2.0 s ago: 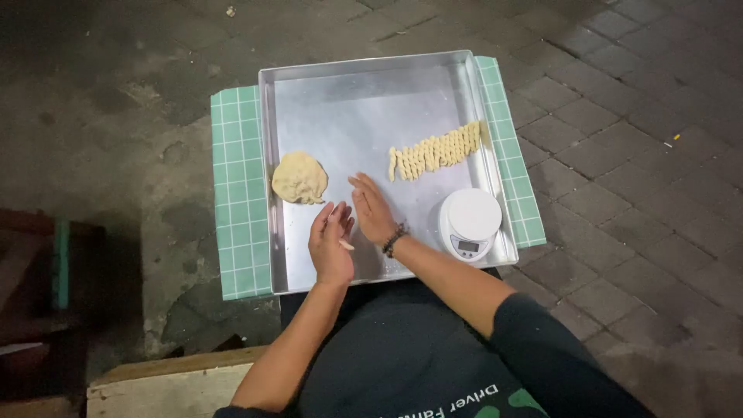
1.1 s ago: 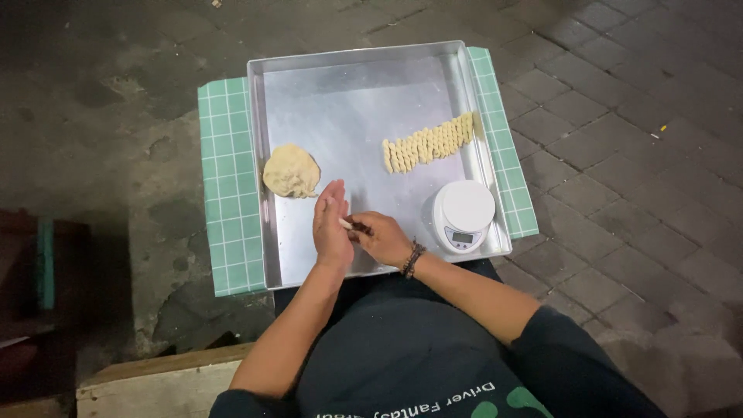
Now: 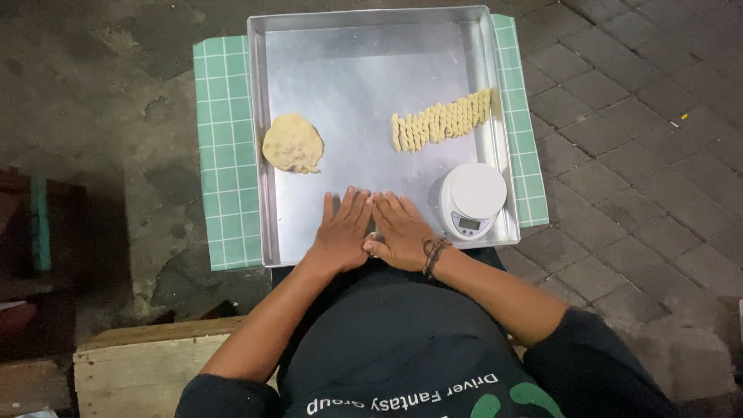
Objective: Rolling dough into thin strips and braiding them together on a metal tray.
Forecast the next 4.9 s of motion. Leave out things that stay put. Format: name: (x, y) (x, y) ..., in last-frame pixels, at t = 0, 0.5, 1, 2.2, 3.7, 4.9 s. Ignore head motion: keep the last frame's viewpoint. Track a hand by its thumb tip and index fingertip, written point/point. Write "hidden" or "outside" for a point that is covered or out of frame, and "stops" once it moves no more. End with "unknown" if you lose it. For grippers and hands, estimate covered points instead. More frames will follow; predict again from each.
small dough strip: (370, 200) (366, 181) (374, 186) hidden hidden (353, 205)
left hand: (376, 236)/(369, 201) (372, 194)/(357, 161) (357, 196)/(367, 180) (339, 215)/(335, 180) (294, 191)/(261, 166) (299, 191)/(266, 167)
right hand: (363, 247)/(371, 203) (358, 207)/(372, 166) (381, 188)/(376, 185) (345, 202)/(349, 160) (317, 207)/(335, 162) (359, 207)/(362, 207)

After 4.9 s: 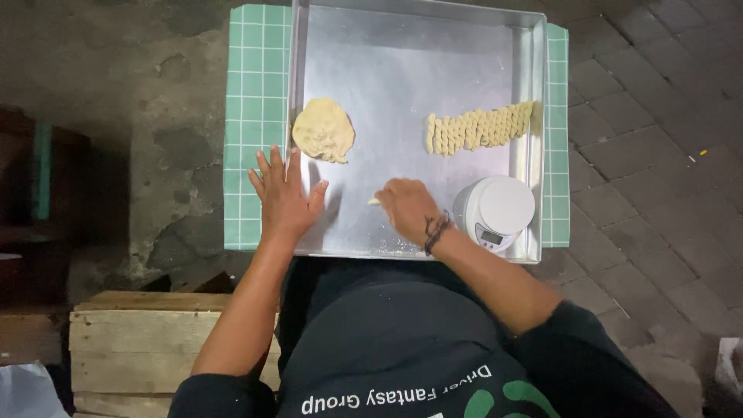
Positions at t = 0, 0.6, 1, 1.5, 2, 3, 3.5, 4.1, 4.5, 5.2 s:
small dough strip: (375, 201) (375, 186) (375, 176) (376, 164) (373, 206) (371, 159) (383, 161) (377, 207) (367, 188) (387, 156)
right hand: (380, 203)/(384, 204) (348, 204)/(371, 166) (347, 133)/(376, 96) (374, 155)/(377, 149) (379, 209)/(383, 209) (359, 119)/(382, 89) (386, 169)/(389, 158) (382, 212)/(381, 192) (349, 189)/(374, 152) (396, 108)/(399, 96)

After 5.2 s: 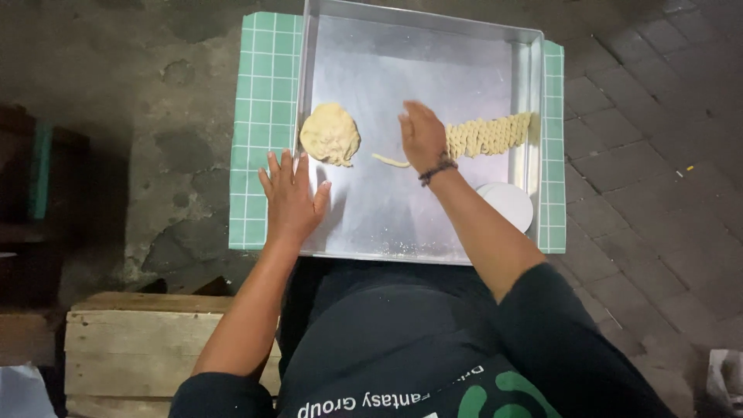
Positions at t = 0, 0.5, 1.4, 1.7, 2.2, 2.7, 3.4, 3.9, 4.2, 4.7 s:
small dough strip: (390, 161) (374, 203) hidden hidden (387, 156) (388, 201) (394, 211) (392, 193) (390, 182) (389, 180)
left hand: (328, 183)/(303, 158) (330, 185)/(304, 158) (327, 184)/(305, 158) (327, 182)/(303, 157) (327, 183)/(305, 158) (366, 217)/(364, 197) (379, 211)/(378, 207) (388, 232)/(387, 196) (383, 195)/(381, 155) (367, 184)/(369, 174)
right hand: (400, 115)/(403, 104) (381, 206)/(387, 207) (354, 176)/(377, 137) (359, 136)/(383, 103) (396, 170)/(399, 155) (413, 210)/(404, 201) (412, 216)/(407, 210) (376, 237)/(391, 197) (378, 198)/(401, 159) (408, 186)/(406, 184)

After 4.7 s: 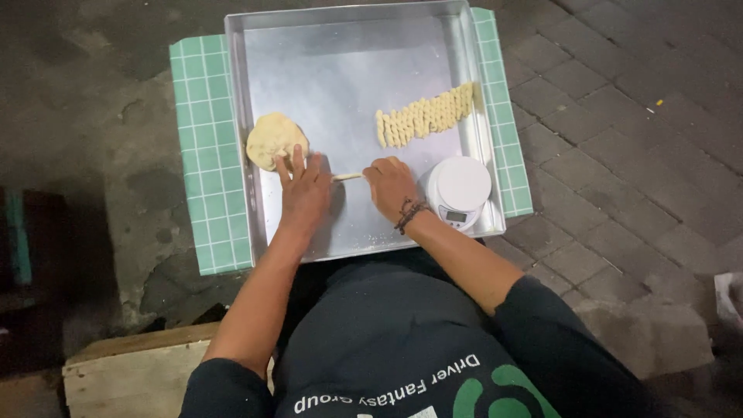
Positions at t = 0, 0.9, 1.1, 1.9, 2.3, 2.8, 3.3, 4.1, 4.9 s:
small dough strip: (347, 176) hidden hidden (350, 184) (352, 200) (350, 185) (349, 172) (356, 204) (341, 182)
left hand: (326, 184)/(327, 174) (343, 233)/(338, 193) (340, 218)/(333, 177) (326, 184)/(323, 180) (328, 214)/(330, 196) (350, 211)/(343, 172) (338, 191)/(327, 160) (332, 218)/(335, 203) (341, 195)/(325, 157)
right hand: (368, 178)/(366, 176) (335, 236)/(343, 196) (330, 220)/(342, 180) (369, 183)/(371, 183) (369, 208)/(368, 202) (338, 219)/(350, 179) (368, 181)/(367, 162) (378, 208)/(374, 198) (334, 191)/(352, 156)

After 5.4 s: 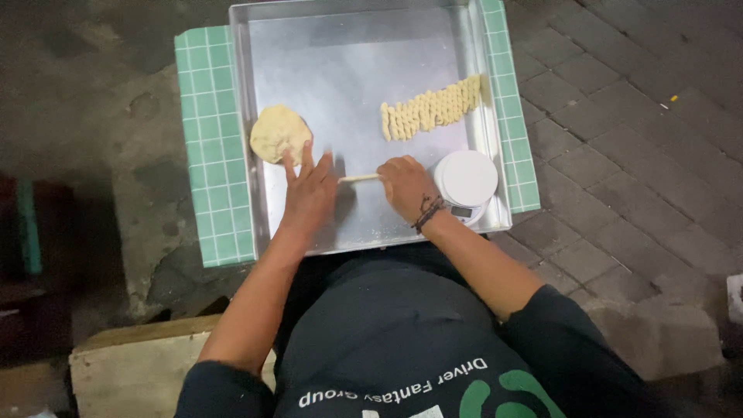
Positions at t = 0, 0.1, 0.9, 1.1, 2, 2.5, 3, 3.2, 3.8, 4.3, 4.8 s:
small dough strip: (359, 178) (360, 187) (355, 174) (357, 174) (365, 195) (363, 185) (362, 174) (362, 174) (357, 201) (349, 181) (366, 177)
left hand: (337, 182)/(333, 173) (338, 189)/(338, 172) (354, 201)/(348, 162) (357, 194)/(346, 152) (336, 203)/(338, 192) (363, 216)/(355, 179) (341, 186)/(337, 172) (341, 179)/(336, 177) (353, 228)/(346, 202) (347, 197)/(336, 161) (341, 186)/(340, 178)
right hand: (378, 179)/(380, 179) (381, 187)/(380, 186) (344, 202)/(358, 158) (347, 191)/(359, 150) (392, 193)/(391, 189) (353, 220)/(363, 181) (383, 178)/(381, 163) (381, 174)/(381, 174) (357, 230)/(360, 205) (338, 199)/(355, 156) (386, 179)/(387, 175)

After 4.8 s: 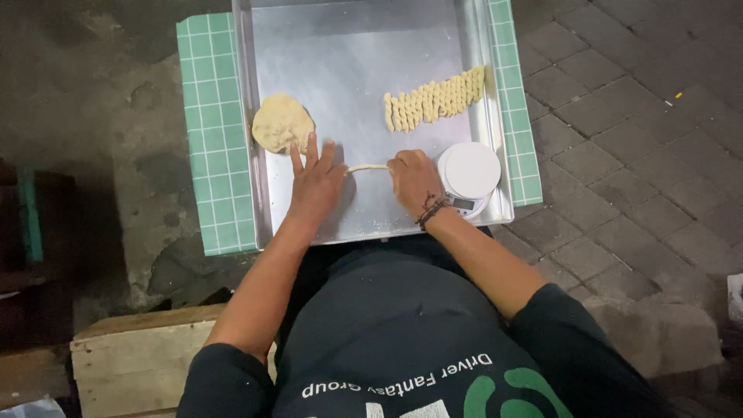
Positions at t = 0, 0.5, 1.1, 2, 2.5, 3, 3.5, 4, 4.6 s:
small dough strip: (368, 167) (366, 198) (366, 189) (366, 176) (359, 194) (352, 172) (365, 167) (363, 193) (360, 175)
left hand: (343, 176)/(342, 168) (341, 202)/(338, 199) (361, 216)/(357, 178) (339, 179)/(332, 177) (355, 217)/(355, 196) (348, 191)/(343, 153) (338, 176)/(337, 168) (335, 197)/(336, 192) (359, 196)/(352, 160)
right hand: (388, 170)/(389, 166) (393, 196)/(392, 196) (353, 220)/(362, 181) (389, 175)/(393, 176) (366, 215)/(361, 195) (340, 198)/(356, 154) (388, 171)/(388, 167) (392, 194)/(393, 191) (353, 202)/(361, 162)

